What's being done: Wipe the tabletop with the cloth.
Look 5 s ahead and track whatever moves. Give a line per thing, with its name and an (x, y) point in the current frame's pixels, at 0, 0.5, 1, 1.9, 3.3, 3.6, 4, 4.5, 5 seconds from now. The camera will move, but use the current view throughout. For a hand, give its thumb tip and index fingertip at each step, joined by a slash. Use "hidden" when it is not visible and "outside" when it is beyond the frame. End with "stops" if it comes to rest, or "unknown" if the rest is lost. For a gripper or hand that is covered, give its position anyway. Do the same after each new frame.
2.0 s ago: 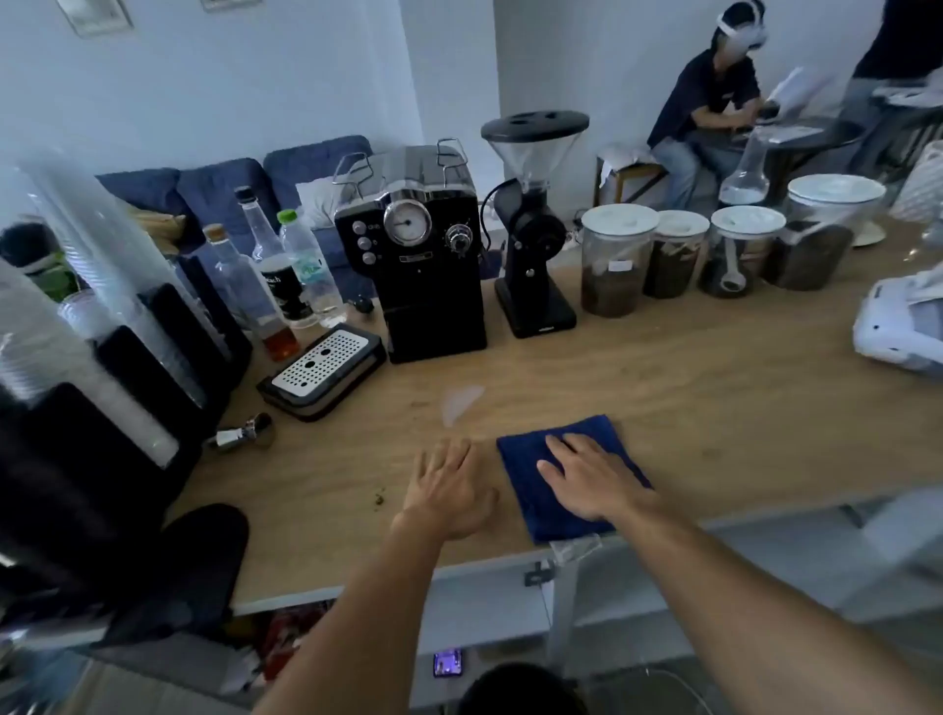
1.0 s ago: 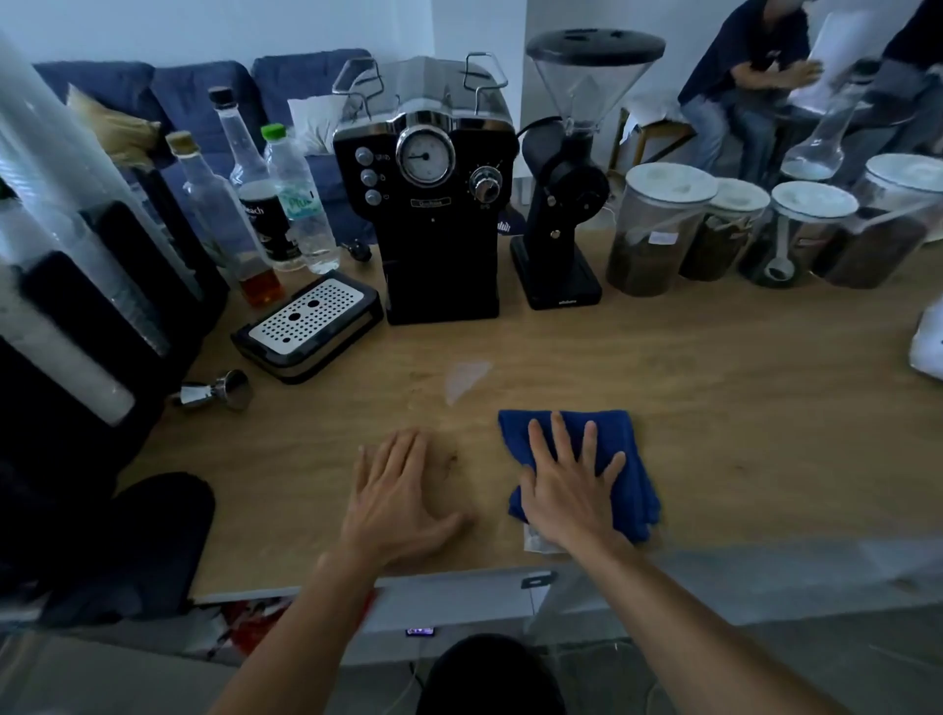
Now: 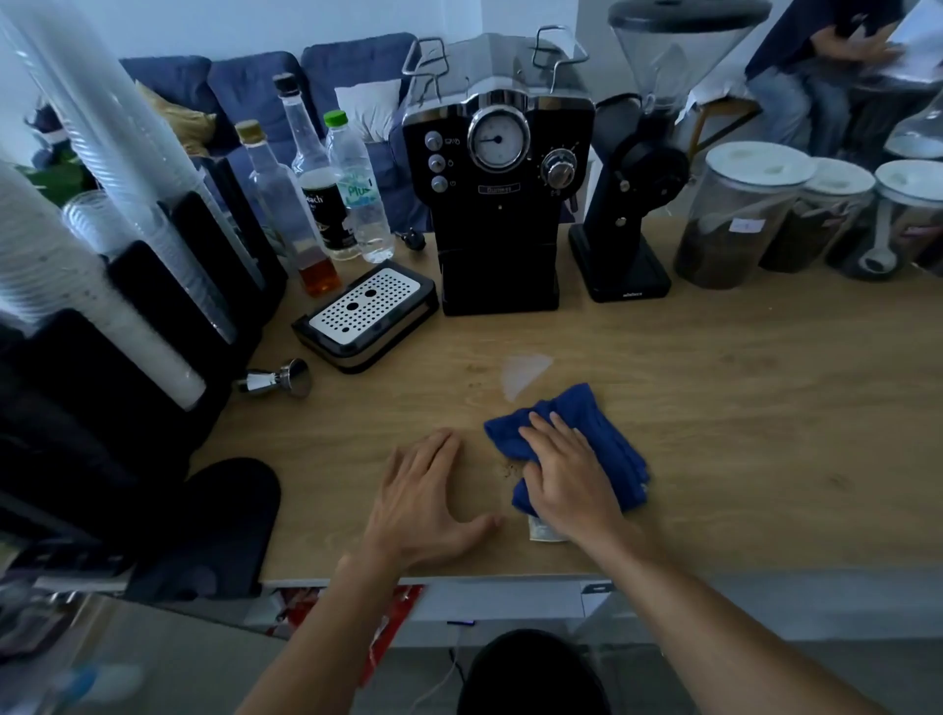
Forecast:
blue cloth: (569, 454) (547, 449) (543, 468) (486, 457) (439, 469) (403, 486) (449, 500) (467, 502) (465, 506)
left hand: (501, 512)/(455, 423) (442, 528)/(393, 435) (435, 533)/(386, 441) (417, 538)/(375, 447) (345, 557)/(291, 462) (330, 583)/(277, 475) (403, 588)/(343, 455) (417, 581)/(357, 456) (420, 664)/(369, 590)
right hand: (531, 454)/(524, 422) (503, 445)/(497, 410) (499, 455)/(494, 418) (442, 459)/(435, 431) (394, 464)/(387, 437) (363, 508)/(340, 486) (415, 534)/(380, 498) (416, 545)/(403, 476) (542, 590)/(534, 606)

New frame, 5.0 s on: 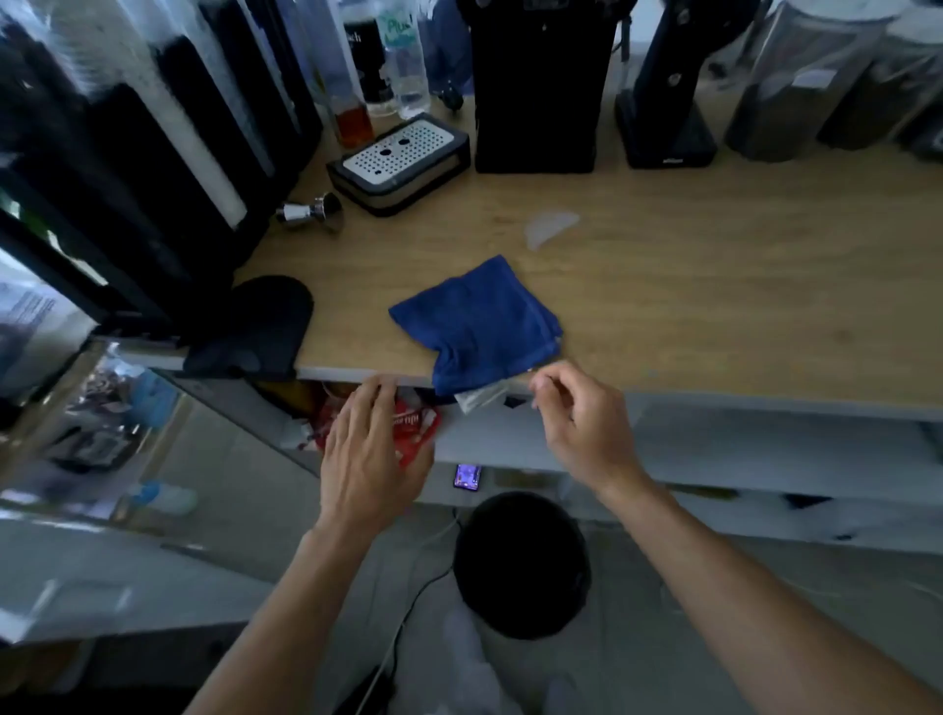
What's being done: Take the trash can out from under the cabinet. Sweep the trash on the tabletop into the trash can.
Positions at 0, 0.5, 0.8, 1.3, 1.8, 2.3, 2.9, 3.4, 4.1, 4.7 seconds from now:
blue cloth: (480, 326) (480, 326) (480, 326) (480, 326) (480, 326) (480, 326) (480, 326) (480, 326) (479, 330) (474, 348)
round black trash can: (522, 565) (522, 565) (522, 565) (524, 573) (515, 586) (499, 565) (474, 503) (468, 477) (485, 471) (482, 478)
left hand: (429, 437)/(390, 382) (468, 531)/(466, 542) (465, 548)/(444, 533) (475, 565)/(467, 561) (453, 571)/(444, 575) (414, 562)/(410, 563) (371, 466)/(371, 454) (366, 424)/(365, 412) (378, 415)/(370, 398) (381, 418)/(376, 400)
right hand: (541, 375)/(532, 391) (597, 521)/(593, 531) (581, 555)/(586, 540) (570, 572)/(581, 570) (576, 572)/(581, 570) (587, 542)/(587, 542) (595, 457)/(584, 446) (594, 426)/(581, 413) (435, 331)/(443, 274) (434, 352)/(431, 306)

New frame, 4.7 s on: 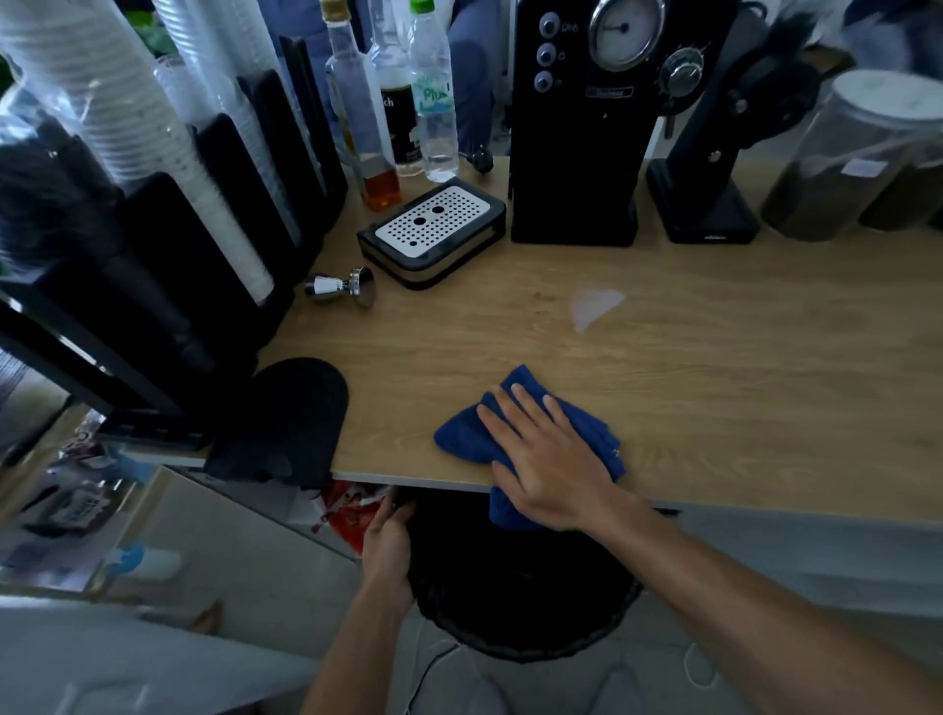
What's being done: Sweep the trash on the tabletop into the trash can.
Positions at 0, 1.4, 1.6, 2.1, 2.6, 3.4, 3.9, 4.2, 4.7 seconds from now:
blue cloth: (529, 444) (512, 498) (562, 479) (522, 397) (499, 481) (481, 413) (481, 486) (485, 405) (433, 399)
round black trash can: (523, 572) (511, 569) (507, 558) (509, 560) (496, 566) (483, 560) (466, 563) stops
left hand: (415, 509)/(408, 484) (411, 504)/(415, 476) (409, 498)/(409, 469) (403, 502)/(399, 471) (399, 505)/(395, 479) (364, 513)/(359, 485) (362, 508)/(355, 482) (361, 511)/(352, 487) (352, 515)/(344, 489)
right hand: (493, 458)/(482, 397) (505, 532)/(493, 486) (570, 471)/(560, 430) (493, 387)/(495, 347) (500, 516)/(472, 465) (435, 412)/(433, 374) (460, 471)/(452, 448) (449, 376)/(457, 353) (386, 404)/(375, 368)

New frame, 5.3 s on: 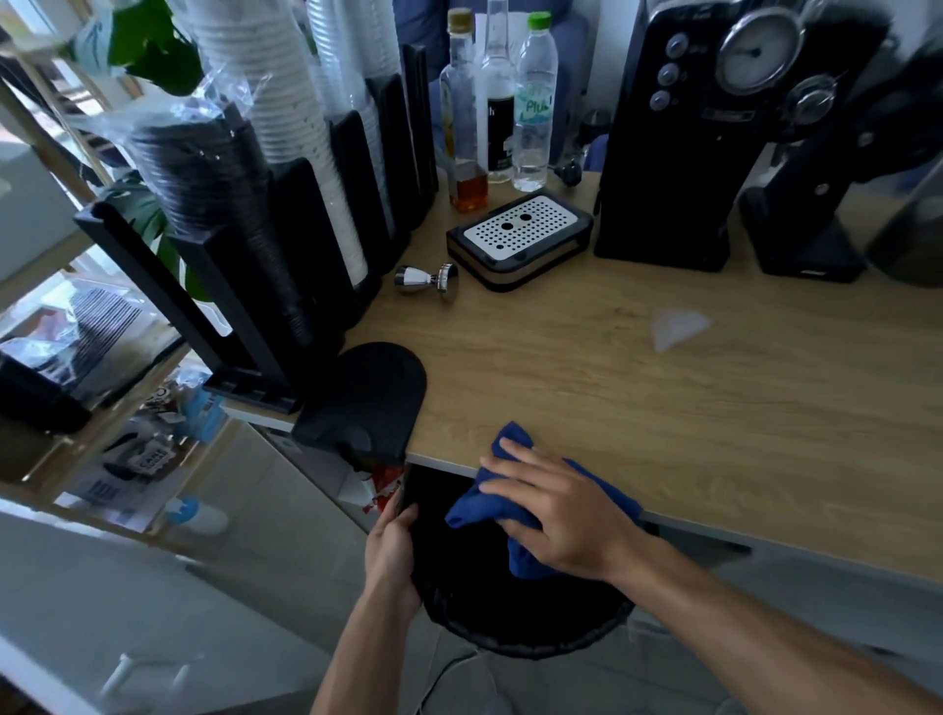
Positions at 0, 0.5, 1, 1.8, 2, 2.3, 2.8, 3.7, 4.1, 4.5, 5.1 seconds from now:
blue cloth: (533, 501) (510, 418) (557, 531) (753, 627) (763, 600) (726, 580) (688, 573) (580, 547) (530, 534) (476, 519) (437, 499)
round black trash can: (516, 575) (525, 570) (530, 588) (541, 567) (545, 567) (548, 574) (549, 572) (551, 573) (529, 570) (509, 566) (478, 563)
left hand: (418, 511)/(410, 482) (414, 513)/(410, 483) (431, 515)/(424, 485) (471, 503)/(463, 475) (475, 503)/(468, 473) (476, 506)/(473, 477) (479, 506)/(490, 476) (462, 496)/(462, 466) (431, 492)/(427, 466) (401, 501)/(407, 473) (366, 507)/(381, 478)
right hand: (490, 512)/(478, 476) (470, 418)/(460, 384) (541, 564)/(524, 522) (834, 620)/(840, 591) (845, 591)/(863, 559) (782, 544)/(832, 517) (725, 523)/(761, 488) (592, 521)/(635, 472) (539, 508)/(579, 455) (479, 491)/(510, 438) (429, 499)/(429, 432)

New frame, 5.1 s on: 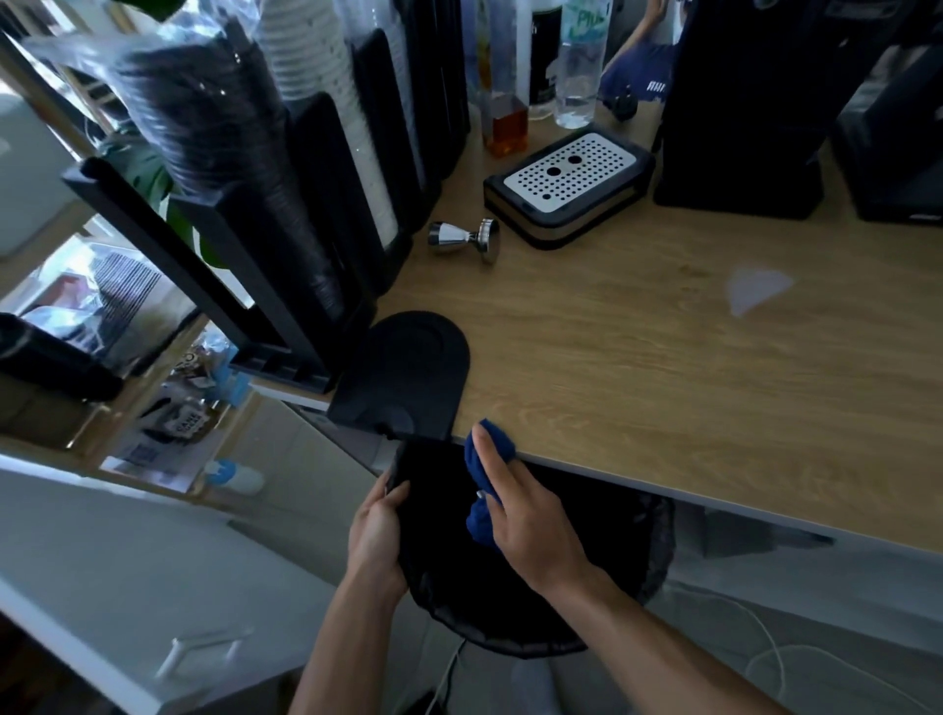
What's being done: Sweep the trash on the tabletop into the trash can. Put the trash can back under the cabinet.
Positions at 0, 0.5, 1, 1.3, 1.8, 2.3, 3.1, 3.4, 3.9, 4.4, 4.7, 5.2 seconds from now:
blue cloth: (486, 484) (489, 510) (489, 495) (529, 533) (560, 405) (567, 383) (577, 384) stops
round black trash can: (530, 548) (528, 534) (549, 562) (599, 592) (646, 622) (621, 580) outside outside outside outside (667, 688) (680, 684)
left hand: (410, 489)/(423, 459) (414, 485)/(426, 455) (417, 492)/(427, 462) (437, 497)/(441, 465) (465, 498)/(452, 465) (458, 492)/(449, 462) (472, 571)/(469, 523) (512, 661)/(503, 606) (548, 656)/(551, 674) (549, 649)/(537, 649) (542, 632)/(540, 637) (564, 616)/(561, 617)
right hand: (480, 486)/(479, 417) (494, 501)/(460, 456) (493, 494)/(463, 430) (521, 508)/(478, 460) (603, 355)/(591, 312) (621, 340)/(618, 293) (745, 503)/(723, 498) (810, 620)/(794, 573) (807, 694)/(790, 651) (699, 680)/(705, 650) (684, 665)/(688, 629) (680, 661)/(687, 627)

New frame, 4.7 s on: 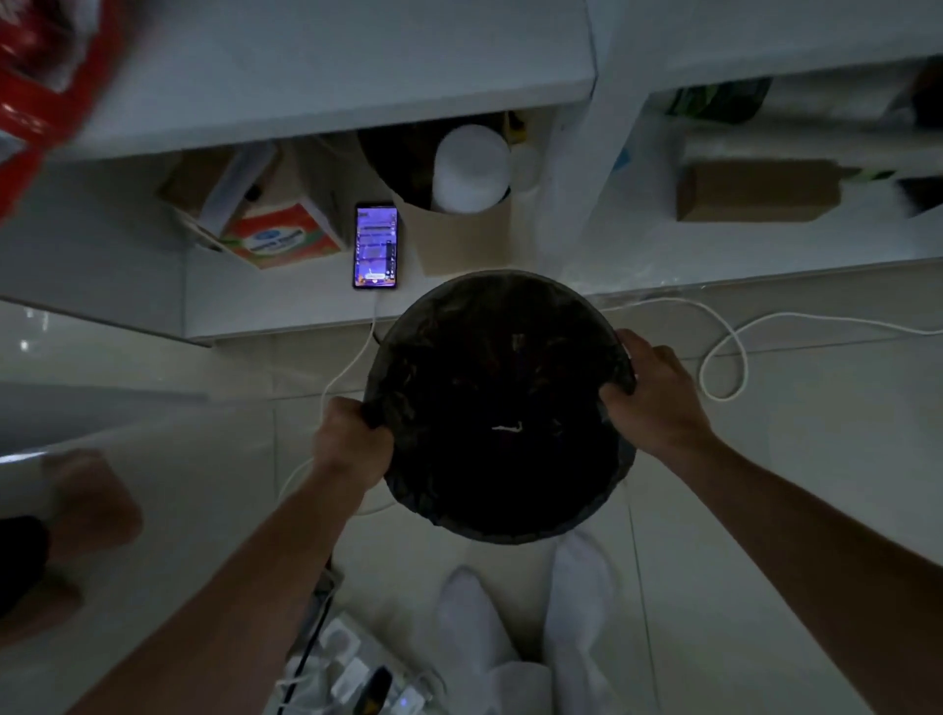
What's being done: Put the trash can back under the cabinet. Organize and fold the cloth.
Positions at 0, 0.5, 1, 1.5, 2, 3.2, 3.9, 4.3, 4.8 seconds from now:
round black trash can: (501, 407) (529, 370) hidden hidden hidden hidden hidden hidden hidden
left hand: (371, 429)/(374, 436) (399, 389)/(394, 393) (406, 234)/(410, 328) unknown
right hand: (607, 382)/(607, 327) (599, 379)/(606, 325) (709, 178)/(698, 270) unknown

